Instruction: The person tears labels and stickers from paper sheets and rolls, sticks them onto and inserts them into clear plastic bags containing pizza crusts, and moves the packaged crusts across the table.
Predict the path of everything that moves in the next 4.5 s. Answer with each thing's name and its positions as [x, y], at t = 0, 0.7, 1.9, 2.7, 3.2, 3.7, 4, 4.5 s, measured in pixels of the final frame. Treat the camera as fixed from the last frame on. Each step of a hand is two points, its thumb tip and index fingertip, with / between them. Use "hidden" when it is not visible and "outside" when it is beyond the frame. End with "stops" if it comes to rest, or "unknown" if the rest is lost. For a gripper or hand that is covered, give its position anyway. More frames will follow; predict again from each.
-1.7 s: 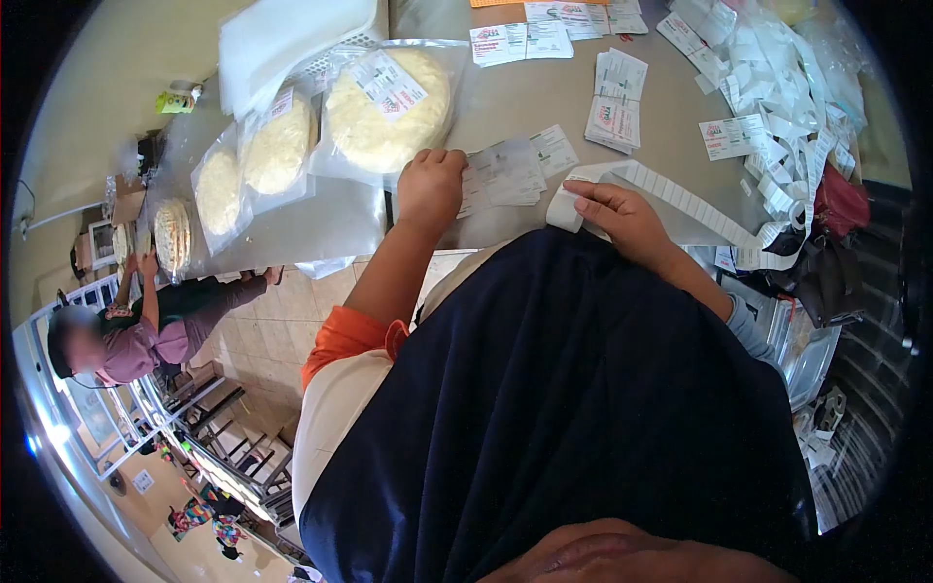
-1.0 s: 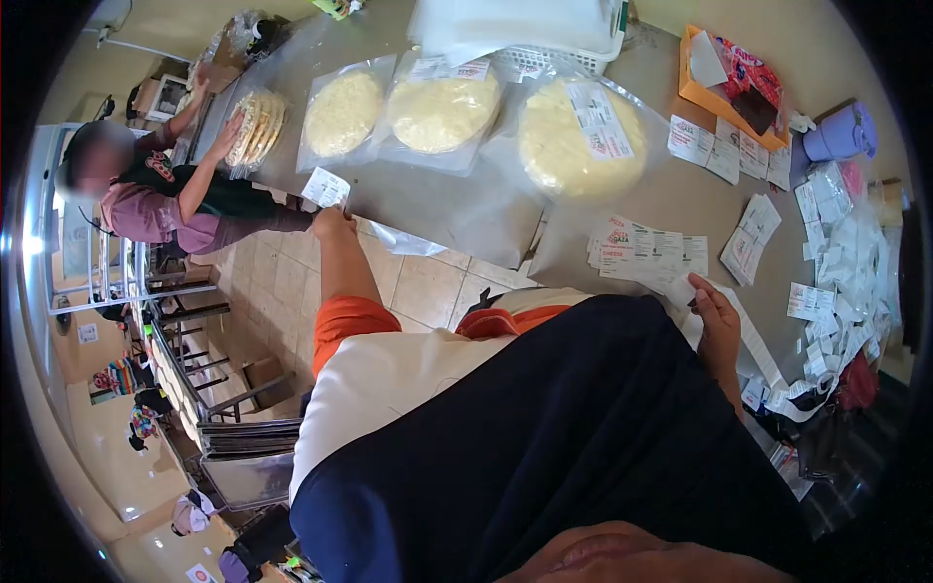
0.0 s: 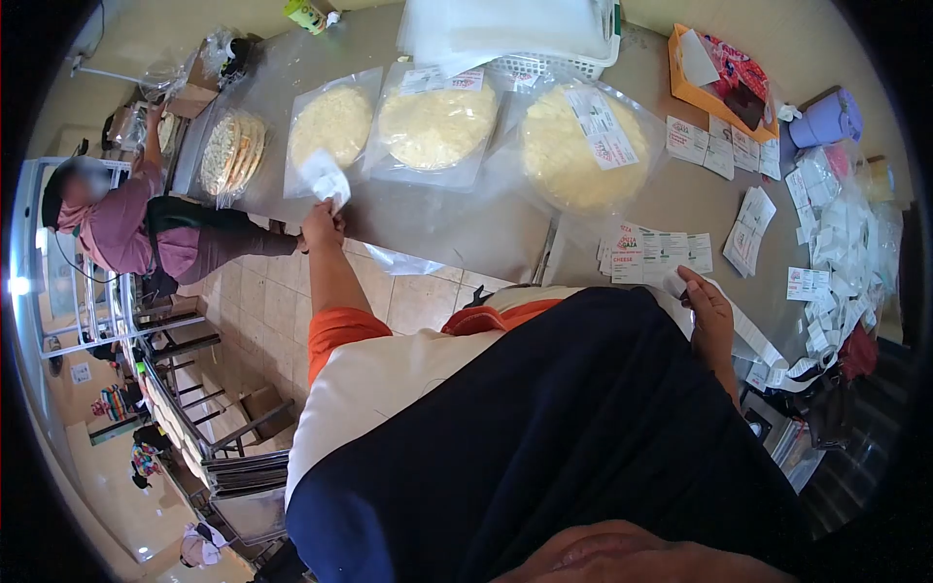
white sticker strip: [745, 324] [746, 329] [785, 352] [793, 323] [787, 334] [786, 329] [780, 325] [785, 314]
printed paper label: [325, 178] [317, 141] [715, 271] hidden hidden hidden hidden hidden
printed paper label: [808, 283] [808, 283] [808, 283] [808, 283] [804, 286] [802, 286] [805, 287] [818, 257]
left hand: [324, 198]/[328, 202] [306, 160]/[314, 160] [704, 270]/[716, 258] [814, 290]/[808, 288] [802, 292]/[797, 288] [801, 289]/[798, 266] [800, 295]/[804, 266] [819, 258]/[817, 248]
right hand: [693, 284]/[681, 271] [692, 286]/[680, 274] [755, 298]/[737, 279] [797, 332]/[786, 332] [785, 354]/[775, 353] [782, 354]/[774, 352] [776, 354]/[770, 351] [783, 346]/[774, 349]

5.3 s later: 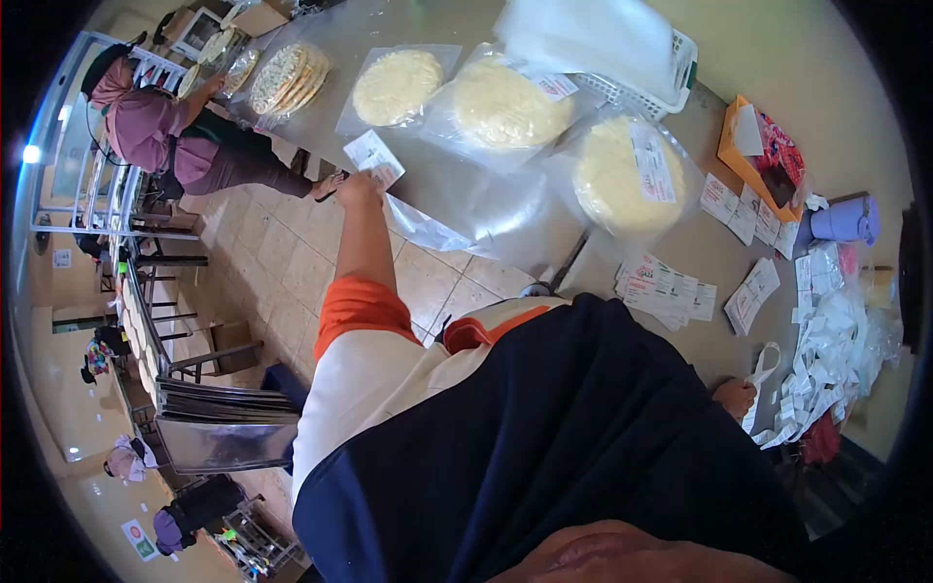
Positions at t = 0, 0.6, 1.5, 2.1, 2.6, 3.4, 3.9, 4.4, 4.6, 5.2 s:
bagged pizza crust: [397, 87] [402, 82] [361, 68] [646, 163] [635, 173] stops
white sticker strip: [761, 372] [758, 382] [755, 387] [752, 390] [769, 419] [798, 363] stops
printed paper label: [375, 159] [392, 87] [532, 119] [652, 170] [641, 177] stops
stack of printed labels: [663, 290] [663, 290] [663, 290] [663, 290] [663, 290] [668, 297] [669, 304] [672, 305] [683, 299] [691, 310]
left hand: [372, 184]/[368, 179] [366, 92]/[377, 96] [340, 15]/[340, 19] [565, 141]/[559, 138] [654, 294]/[676, 266] [656, 317]/[678, 277] [655, 316]/[679, 280] [662, 314]/[680, 282] [689, 305]/[695, 293] [688, 303]/[700, 293]
right hand: [745, 383]/[749, 385] [745, 384]/[747, 387] [743, 385]/[748, 388] [743, 386]/[747, 387] [828, 391]/[823, 395] [797, 287]/[807, 279] [777, 256]/[781, 258] [777, 303]/[776, 306] [741, 343]/[740, 338] [716, 346]/[715, 341]

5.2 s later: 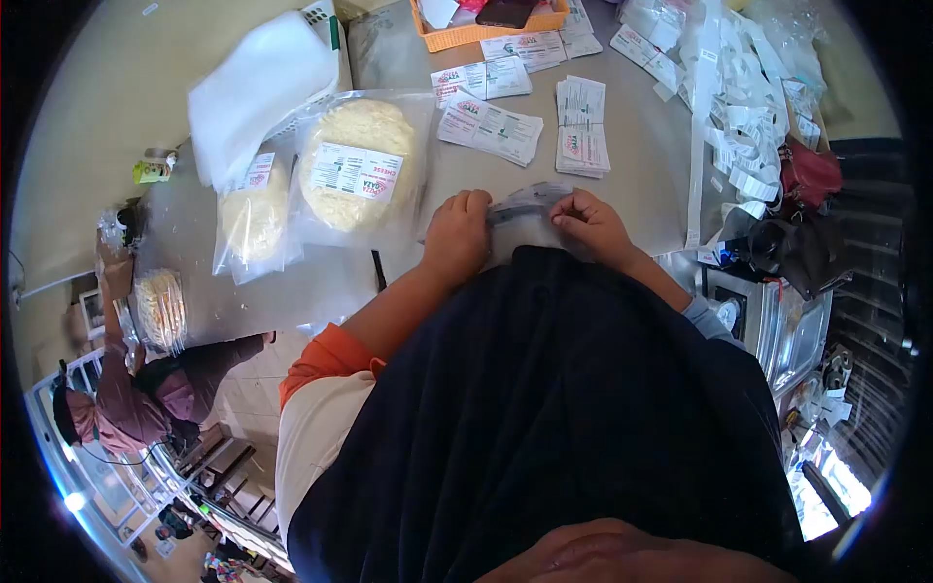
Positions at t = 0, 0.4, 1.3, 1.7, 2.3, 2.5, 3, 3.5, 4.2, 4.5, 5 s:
stack of printed labels: [522, 206] [506, 224] [521, 236] [515, 223] [462, 223] [442, 228] [424, 218] [423, 250] [426, 230] [465, 248] [472, 240]
thin rubber band: hidden hidden hidden hidden hidden hidden hidden hidden hidden [461, 230] [430, 229]
left hand: [482, 223]/[484, 204] [471, 239]/[474, 217] [495, 248]/[505, 236] [484, 251]/[492, 239] [442, 254]/[450, 237] [435, 254]/[443, 238] [415, 246]/[424, 231] [436, 253]/[451, 229] [428, 235]/[427, 208] [438, 251]/[438, 237] [415, 217]/[410, 218]
right hand: [560, 225]/[556, 220] [536, 252]/[532, 247] [527, 240]/[522, 227] [519, 240]/[512, 219] [485, 241]/[475, 224] [475, 232]/[456, 221] [506, 236]/[469, 218] [460, 203]/[431, 161] [438, 230]/[429, 208] [465, 242]/[466, 201] [486, 220]/[475, 206]

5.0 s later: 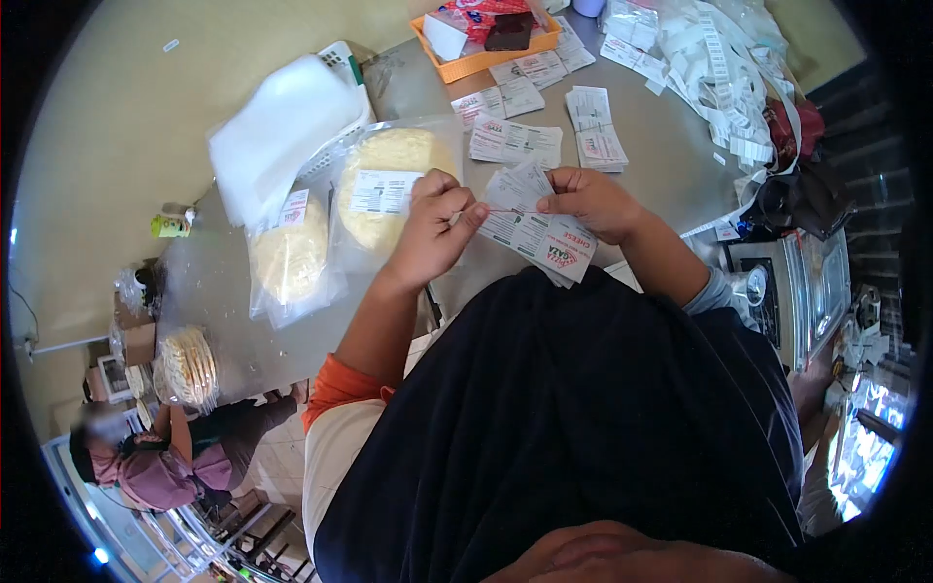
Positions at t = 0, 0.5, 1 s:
stack of printed labels: [535, 223] [537, 194] [656, 129]
thin rubber band: [499, 213] [535, 194] [656, 129]
left hand: [479, 209]/[472, 214] [474, 210]/[470, 207] [348, 249]/[323, 243]
right hand: [541, 207]/[527, 199] [551, 177]/[534, 171] [514, 208]/[516, 216]

